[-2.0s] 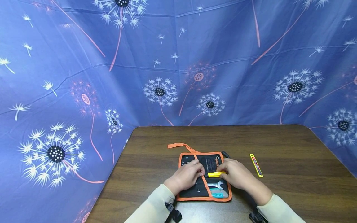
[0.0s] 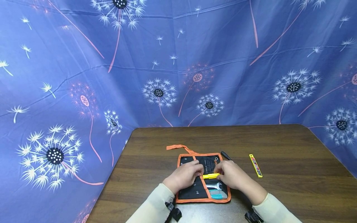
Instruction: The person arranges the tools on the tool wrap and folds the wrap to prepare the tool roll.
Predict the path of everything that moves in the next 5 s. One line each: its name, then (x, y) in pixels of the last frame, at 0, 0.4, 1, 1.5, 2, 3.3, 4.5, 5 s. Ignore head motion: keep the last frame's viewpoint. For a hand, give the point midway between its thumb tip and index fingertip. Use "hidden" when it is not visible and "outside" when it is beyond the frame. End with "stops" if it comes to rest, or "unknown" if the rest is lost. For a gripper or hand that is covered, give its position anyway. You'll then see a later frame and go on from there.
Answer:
right hand: (220, 178) (219, 178) (221, 178) (219, 179) (218, 180) (231, 170) (262, 163) (262, 171)

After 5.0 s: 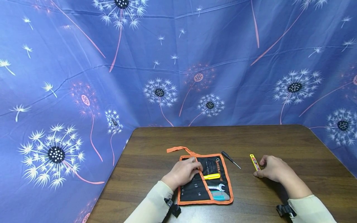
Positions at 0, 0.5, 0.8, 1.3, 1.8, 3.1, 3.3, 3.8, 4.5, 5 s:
flat yellow blade case: (255, 164) (254, 162) (249, 157) (233, 158) (220, 165) (210, 170) (209, 171) (209, 174) (216, 175) (216, 174)
right hand: (263, 172) (266, 171) (261, 167) (245, 164) (233, 169) (220, 172) (219, 173) (219, 176) (226, 174) (228, 177)

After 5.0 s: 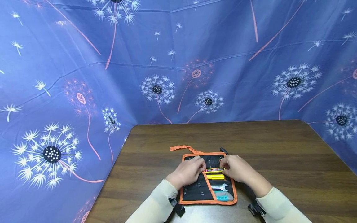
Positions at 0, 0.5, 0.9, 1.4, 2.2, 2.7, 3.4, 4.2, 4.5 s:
left hand: (208, 172) (209, 172) (209, 172) (210, 173) (206, 169) (204, 167) (200, 167) (206, 167) (206, 167)
right hand: (226, 174) (220, 173) (216, 173) (216, 173) (237, 157) (242, 161) (244, 164) (244, 162) (240, 158)

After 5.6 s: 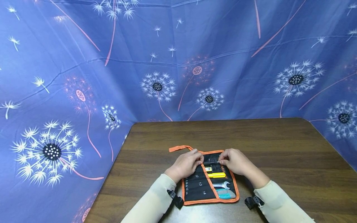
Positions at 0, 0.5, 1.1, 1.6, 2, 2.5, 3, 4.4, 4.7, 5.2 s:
right hand: (224, 163) (223, 165) (222, 166) (222, 165) (221, 168) (220, 168) (220, 169) (217, 170) (214, 170) (217, 170)

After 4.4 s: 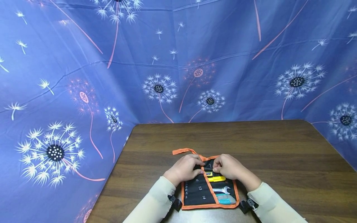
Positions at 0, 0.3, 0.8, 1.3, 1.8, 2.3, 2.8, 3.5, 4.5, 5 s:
left hand: (209, 170) (209, 170) (208, 169) (208, 169) (208, 169) (207, 169) (207, 169) (205, 178) (196, 204) (192, 199)
right hand: (218, 172) (215, 172) (219, 172) (214, 171) (213, 171) (214, 171) (213, 172) (221, 177) (233, 208) (235, 203)

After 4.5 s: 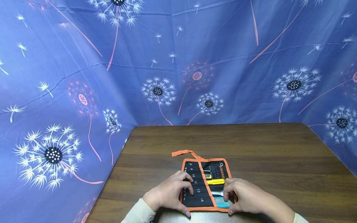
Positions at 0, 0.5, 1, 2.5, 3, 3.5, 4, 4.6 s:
black tool wrap with orange trim: (208, 185) (208, 182) (207, 176) (207, 173) (207, 171) stops
left hand: (195, 207) (190, 202) (193, 182) (195, 182) (195, 172) (194, 170) (196, 174) (194, 168)
right hand: (231, 211) (234, 205) (230, 185) (229, 184) (228, 176) (227, 170) stops

